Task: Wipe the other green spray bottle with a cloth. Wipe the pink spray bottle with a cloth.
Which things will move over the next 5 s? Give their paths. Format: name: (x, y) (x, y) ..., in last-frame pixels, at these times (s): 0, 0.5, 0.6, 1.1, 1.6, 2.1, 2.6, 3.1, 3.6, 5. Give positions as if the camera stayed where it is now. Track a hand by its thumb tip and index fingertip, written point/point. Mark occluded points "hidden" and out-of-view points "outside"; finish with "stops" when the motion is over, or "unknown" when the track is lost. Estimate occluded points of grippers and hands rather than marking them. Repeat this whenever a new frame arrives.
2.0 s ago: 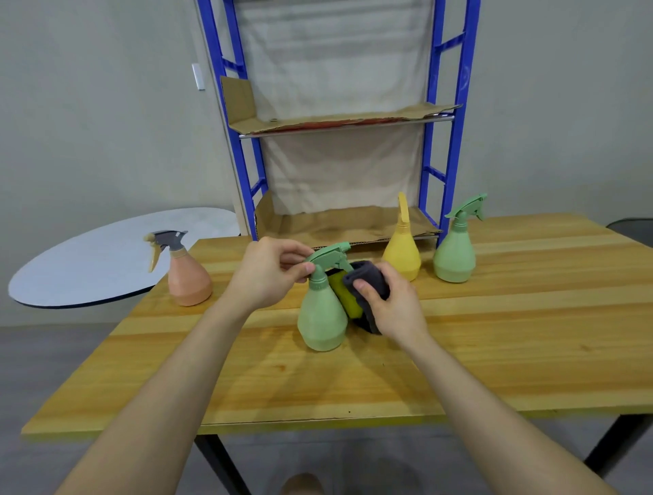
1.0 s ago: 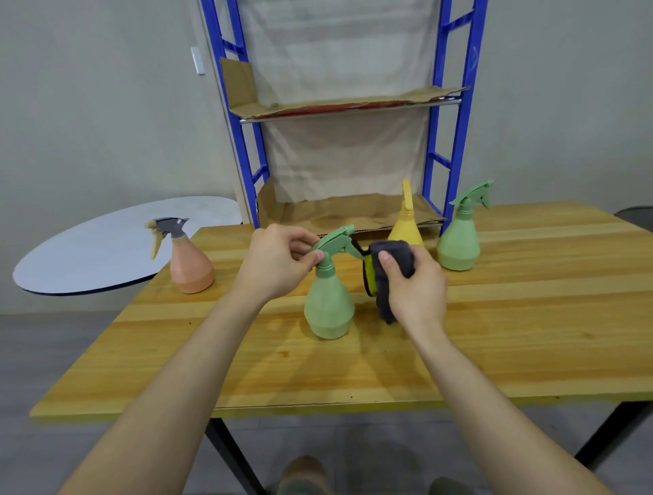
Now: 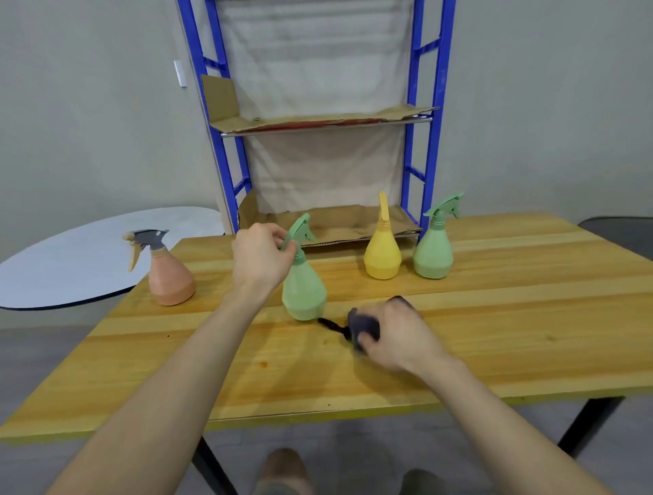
green spray bottle: (303, 285) (345, 253) stops
pink spray bottle: (169, 276) (169, 276) (169, 276) (170, 278) (212, 279) (269, 292) (297, 302) (292, 294) (297, 291) (263, 302)
dark gray cloth: (364, 326) (369, 317) (367, 315) (246, 305) (280, 310) (292, 286) (319, 288) (345, 301) (349, 313) (283, 287)
left hand: (293, 239)/(287, 235) (348, 216)/(336, 211) (348, 224)/(328, 215) (169, 230)/(150, 225) (195, 249)/(188, 254) (256, 287)/(261, 278) (259, 287)/(263, 279) (270, 261)/(274, 254) (259, 264)/(293, 229) (239, 280)/(234, 280)
right hand: (361, 331)/(354, 308) (346, 332)/(341, 304) (344, 331)/(339, 303) (223, 313)/(225, 296) (271, 317)/(268, 297) (289, 288)/(290, 271) (318, 282)/(318, 271) (349, 304)/(348, 285) (341, 323)/(338, 305) (281, 274)/(278, 274)

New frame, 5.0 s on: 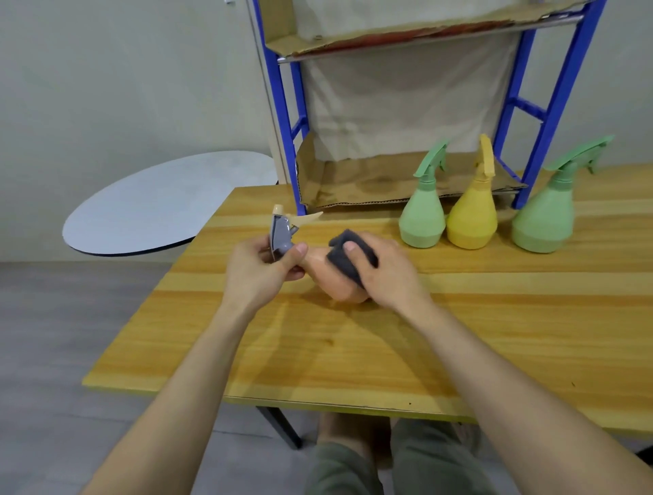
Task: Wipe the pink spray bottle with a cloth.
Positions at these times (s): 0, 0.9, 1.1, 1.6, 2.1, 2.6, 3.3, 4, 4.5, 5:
pink spray bottle: (328, 272) (333, 261) (346, 265) (360, 269) (329, 256) (344, 257) (375, 266) (344, 228) (352, 228) (347, 235)
dark gray cloth: (351, 256) (386, 274) (392, 259) (412, 273) (358, 253) (403, 273) (432, 280) (391, 212) (402, 225) (386, 230)
left hand: (302, 246)/(296, 244) (309, 220)/(298, 241) (340, 207)/(318, 250) (356, 237)/(368, 235) (322, 247)/(312, 248) (315, 243)/(317, 233) (358, 241)/(383, 224) (339, 252)/(324, 212) (330, 251)/(318, 214) (338, 262)/(349, 201)
right hand: (350, 241)/(345, 239) (381, 291)/(397, 240) (379, 270)/(388, 240) (400, 278)/(410, 258) (350, 277)/(362, 230) (412, 283)/(405, 251) (437, 298)/(431, 262) (386, 219)/(384, 181) (406, 197)/(391, 179) (377, 245)/(378, 200)

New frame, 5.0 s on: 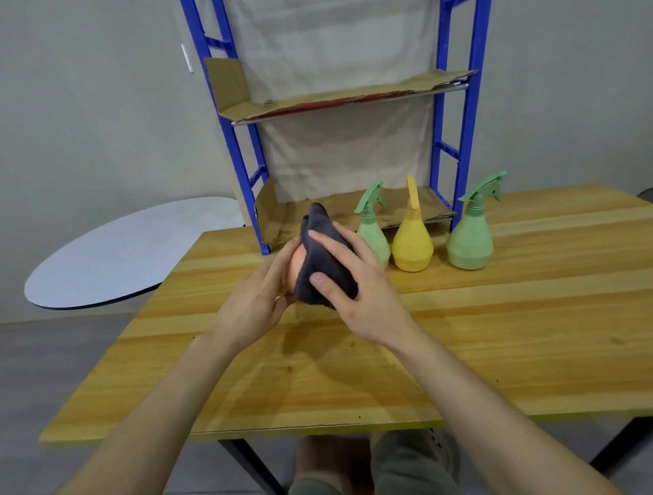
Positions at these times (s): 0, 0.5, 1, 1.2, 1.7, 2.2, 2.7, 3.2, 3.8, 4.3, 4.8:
pink spray bottle: (296, 267) (305, 273) (305, 303) (306, 301) (301, 298) (310, 301) (312, 299) (320, 297) (324, 305) (270, 279) (279, 257)
dark gray cloth: (323, 260) (356, 284) (371, 310) (373, 301) (335, 279) (308, 253) (384, 256) (392, 260) (350, 252) (379, 305) (307, 340)
left hand: (292, 293)/(294, 238) (283, 296)/(286, 250) (312, 293)/(330, 231) (300, 261)/(290, 218) (268, 263)/(279, 265) (275, 261)/(283, 266) (283, 258)/(305, 233) (298, 252)/(313, 240) (311, 258)/(312, 255) (249, 242)/(241, 250) (265, 222)/(256, 228)
right hand: (317, 273)/(315, 236) (349, 263)/(344, 254) (366, 319)/(362, 298) (373, 297)/(369, 278) (327, 273)/(330, 269) (302, 253)/(301, 239) (379, 241)/(379, 233) (394, 240)/(392, 239) (336, 252)/(349, 234) (351, 310)/(368, 297) (283, 358)/(280, 327)

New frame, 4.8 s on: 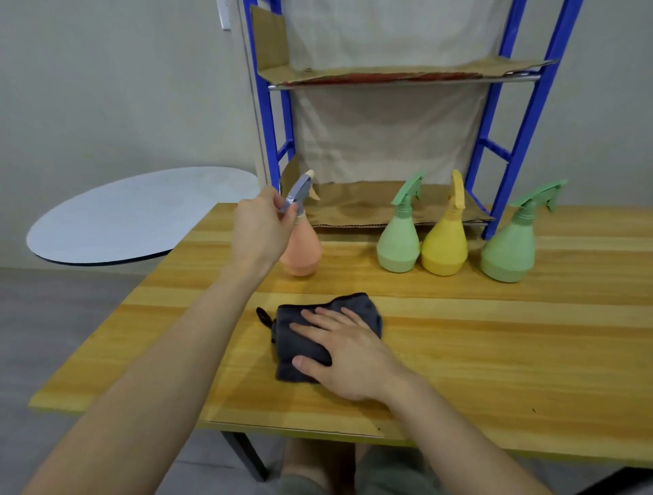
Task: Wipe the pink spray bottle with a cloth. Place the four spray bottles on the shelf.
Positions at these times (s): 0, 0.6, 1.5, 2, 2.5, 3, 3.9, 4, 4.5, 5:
green spray bottle: (399, 240) (399, 240) (392, 230) (410, 159) outside (443, 28) stops
pink spray bottle: (301, 242) (340, 242) (343, 239) (335, 183) outside (363, 35) stops
dark gray cloth: (321, 335) (325, 346) (245, 310) (245, 310) (245, 310) (245, 310) (245, 310) (245, 310) (245, 310) hidden
yellow spray bottle: (445, 241) (445, 241) (445, 241) (445, 241) (445, 241) (445, 241) (445, 234) (427, 215) (358, 174) (361, 185)
green spray bottle: (510, 249) (510, 249) (510, 249) (510, 249) (510, 249) (510, 249) (497, 243) (488, 227) (417, 177) (415, 189)
left hand: (291, 201)/(281, 207) (314, 365)/(317, 343) (357, 264)/(325, 223) (350, 219)/(325, 179) (383, 12)/outside (380, 58)/(337, 30) (458, 259)/(426, 223) (442, 241)/(411, 214) (373, 190)/(343, 164) (384, 193)/(341, 174)
right hand: (296, 352)/(294, 317) (338, 357)/(337, 320) (372, 265)/(416, 219) (376, 186)/(429, 171) (419, 24)/outside (427, 46)/(470, 43) (469, 260)/(507, 241) (459, 248)/(495, 229) (394, 189)/(430, 176) (395, 195)/(442, 182)

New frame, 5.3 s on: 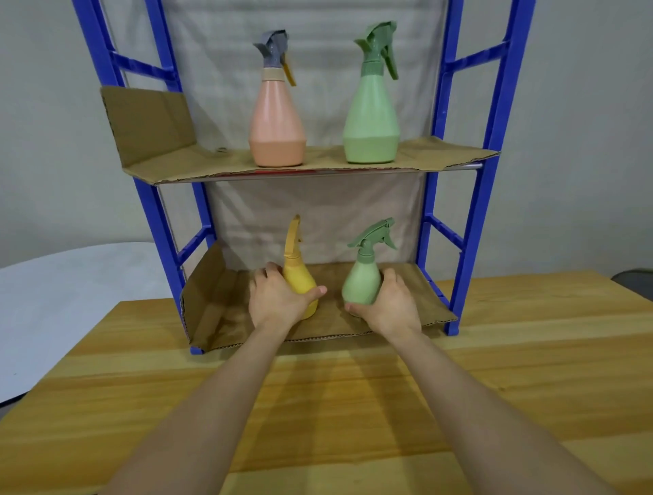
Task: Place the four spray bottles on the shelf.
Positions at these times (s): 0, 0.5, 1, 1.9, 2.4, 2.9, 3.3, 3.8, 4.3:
pink spray bottle: (276, 120) (276, 120) (279, 121) (290, 128) (289, 128) (287, 122) stops
left hand: (328, 286)/(278, 272) (292, 313)/(275, 287) (318, 105)/(245, 104) (305, 139)/(285, 123) (310, 154)/(272, 124) (313, 302)/(282, 289) (324, 292)/(277, 272) (319, 305)/(293, 270) (316, 301)/(290, 269)
right hand: (343, 308)/(380, 278) (364, 252)/(398, 251) (342, 150)/(384, 121) (342, 146)/(398, 118) (339, 146)/(396, 123) (369, 298)/(393, 287) (341, 304)/(376, 283) (339, 301)/(385, 278) (339, 302)/(385, 275)

